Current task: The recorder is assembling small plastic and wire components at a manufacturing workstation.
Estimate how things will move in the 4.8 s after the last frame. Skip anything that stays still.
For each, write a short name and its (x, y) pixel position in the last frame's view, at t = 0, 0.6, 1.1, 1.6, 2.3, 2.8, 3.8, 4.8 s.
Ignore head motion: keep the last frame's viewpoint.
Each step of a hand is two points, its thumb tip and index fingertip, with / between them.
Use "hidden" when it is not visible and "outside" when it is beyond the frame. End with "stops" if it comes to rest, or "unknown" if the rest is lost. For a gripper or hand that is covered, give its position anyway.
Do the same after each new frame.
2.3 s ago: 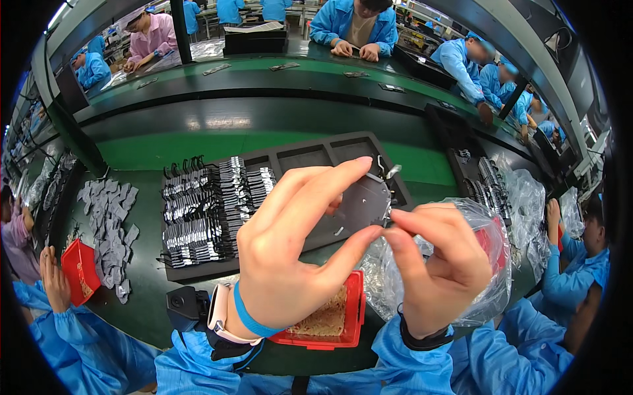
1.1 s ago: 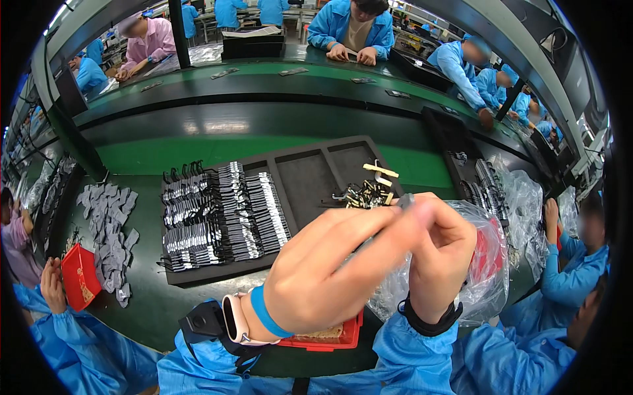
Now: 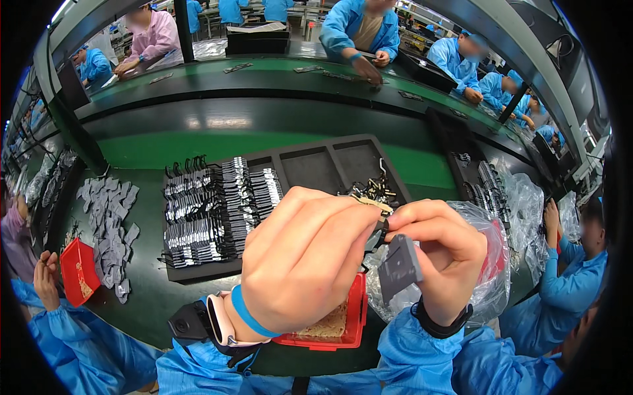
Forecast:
gray plastic plate: (400, 269) (397, 275) (413, 253) (425, 251) (421, 255) (421, 254) (478, 228) (448, 231)
black flex cable: (379, 231) (377, 246) (391, 230) (401, 218) (404, 220) (404, 226) (455, 213) (453, 192)
left hand: (350, 222)/(369, 210) (358, 226)/(377, 215) (349, 219)/(370, 214) (367, 258)/(389, 226) (361, 250)/(394, 229) (368, 247)/(395, 226) (337, 286)/(344, 283) (385, 256)/(385, 243)
right hand: (395, 246)/(395, 230) (392, 254)/(393, 239) (406, 236)/(400, 220) (419, 230)/(410, 216) (418, 233)/(411, 219) (417, 233)/(411, 219) (482, 215)/(471, 197) (451, 213)/(456, 198)

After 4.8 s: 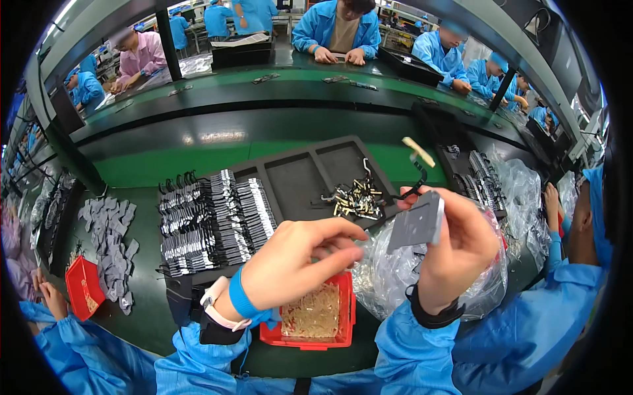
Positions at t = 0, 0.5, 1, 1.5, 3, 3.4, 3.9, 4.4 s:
gray plastic plate: (416, 223) (323, 222) (333, 230) (344, 232) (302, 235) (350, 238) (368, 251) (377, 237)
black flex cable: (417, 184) (323, 196) (349, 234) (335, 258) (320, 211) (356, 238) (362, 249) (358, 241)
left hand: (358, 252)/(360, 241) (304, 214)/(316, 210) (319, 228)/(316, 216) (325, 241)/(325, 219) (337, 245)/(313, 225) (333, 252)/(319, 227) (335, 260)/(340, 242) (343, 261)/(335, 224)
right hand: (419, 205)/(421, 189) (357, 252)/(367, 230) (353, 268)/(353, 244) (358, 255)/(361, 234) (325, 264)/(338, 242) (359, 251)/(378, 227) (349, 260)/(368, 230) (378, 243)/(381, 218)

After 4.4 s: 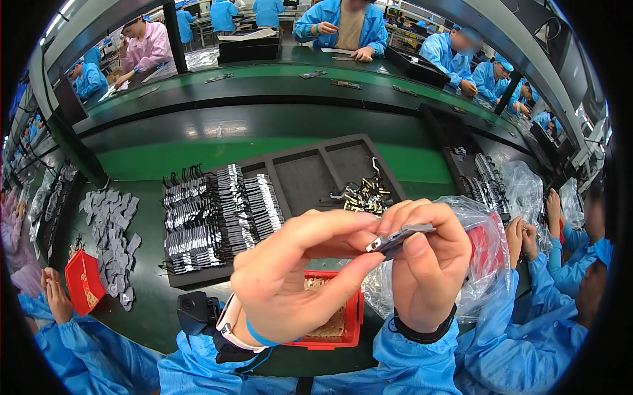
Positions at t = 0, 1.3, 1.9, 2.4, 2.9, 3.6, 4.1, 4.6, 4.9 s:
gray plastic plate: (400, 239) (384, 246) (397, 255) (411, 229) (380, 237) (385, 248) (383, 254) stops
black flex cable: (381, 243) (376, 254) (394, 253) (406, 222) hidden hidden hidden hidden hidden
left hand: (363, 262)/(360, 225) (342, 260)/(358, 242) (337, 240)/(344, 236) (351, 265)/(351, 256) (346, 243)/(366, 219) (354, 249)/(371, 233) (348, 254)/(370, 239) (356, 253)/(370, 241) (360, 260)/(378, 246)
right hand: (401, 245)/(404, 220) (380, 245)/(370, 230) (393, 256)/(387, 244) (412, 229)/(408, 211) (370, 242)/(378, 227) (378, 249)/(380, 243) (385, 255)/(380, 247) (382, 255)/(380, 247) (380, 257)/(380, 250)

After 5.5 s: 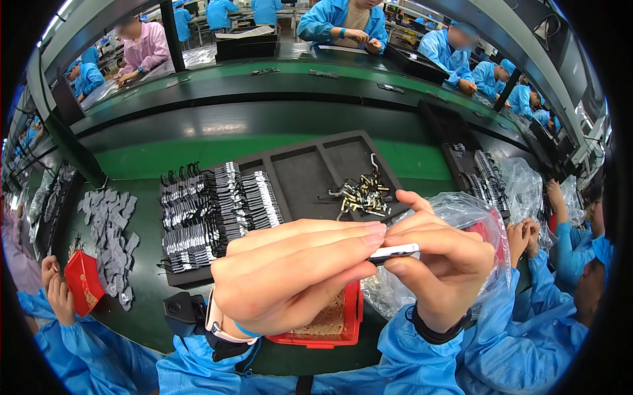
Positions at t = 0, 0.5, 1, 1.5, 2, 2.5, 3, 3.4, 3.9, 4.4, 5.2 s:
gray plastic plate: (394, 254) (403, 253) (401, 238) (400, 243) (380, 223) (255, 155) hidden hidden hidden hidden hidden
black flex cable: (394, 251) (403, 251) (405, 234) (406, 235) (382, 221) (263, 152) hidden hidden hidden hidden hidden
gray plastic plate: hidden hidden hidden hidden hidden hidden hidden hidden hidden (435, 258) (362, 212)
left hand: (367, 267)/(371, 232) (350, 269)/(372, 245) (376, 261)/(373, 213) (374, 278)/(363, 256) (359, 250)/(356, 227) (253, 155)/(249, 149) (253, 167)/(251, 165) (253, 170)/(253, 168) (252, 169)/(257, 163) (297, 173)/(309, 159) (352, 223)/(352, 205)
right hand: (380, 267)/(386, 244) (377, 261)/(386, 245) (397, 244)/(393, 225) (401, 244)/(385, 233) (390, 228)/(376, 214) (457, 192)/(458, 136) (471, 192)/(468, 143) (474, 193)/(468, 147) (486, 197)/(483, 155) (431, 260)/(433, 247) (375, 219)/(373, 201)

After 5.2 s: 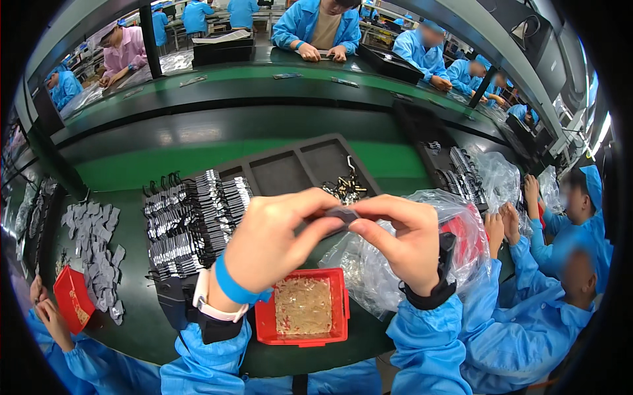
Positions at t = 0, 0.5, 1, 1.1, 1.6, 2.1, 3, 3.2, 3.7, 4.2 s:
gray plastic plate: (341, 215) (273, 180) (260, 170) (269, 178) (314, 198) (331, 199) hidden hidden (320, 230) (343, 214)
black flex cable: (325, 220) (325, 219) (350, 165) (346, 164) (340, 182) (337, 214) (407, 187) (426, 181) (390, 219) (378, 203)
left hand: (332, 226)/(331, 208) (263, 190)/(258, 180) (253, 173)/(246, 140) (257, 185)/(263, 167) (325, 221)/(321, 204) (313, 232)/(317, 203) (306, 263)/(309, 259) (305, 277)/(302, 273) (315, 244)/(328, 217) (332, 253)/(343, 183)
right hand: (353, 221)/(351, 204) (334, 220)/(329, 212) (353, 172)/(349, 167) (348, 173)/(344, 166) (326, 208)/(336, 192) (335, 224)/(328, 222) (392, 193)/(400, 174) (401, 189)/(407, 171) (386, 213)/(389, 197) (376, 217)/(370, 207)

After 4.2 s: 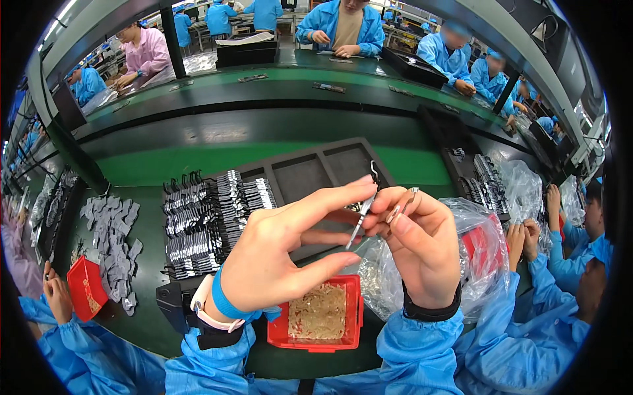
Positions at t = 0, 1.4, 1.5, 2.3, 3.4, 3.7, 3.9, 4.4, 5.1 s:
gray plastic plate: (361, 219) (381, 249) (381, 248) (383, 243) (398, 217) (391, 258) (388, 261) (382, 264) (369, 276)
black flex cable: (398, 209) (402, 242) (402, 242) (405, 229) (383, 187) (376, 216) (375, 212) (369, 222) (364, 240)
left hand: (348, 258)/(363, 187) (354, 251)/(382, 220) (354, 251)/(382, 220) (355, 252)/(381, 215) (385, 283)/(394, 234) (345, 233)/(363, 221) (348, 231)/(360, 222) stops
right hand: (394, 224)/(389, 214) (387, 261)/(398, 258) (387, 262)/(398, 259) (394, 248)/(407, 198) (392, 221)/(393, 207) (382, 238)/(378, 223) (381, 239)/(377, 226) (372, 243)/(370, 231) (374, 252)/(374, 241)

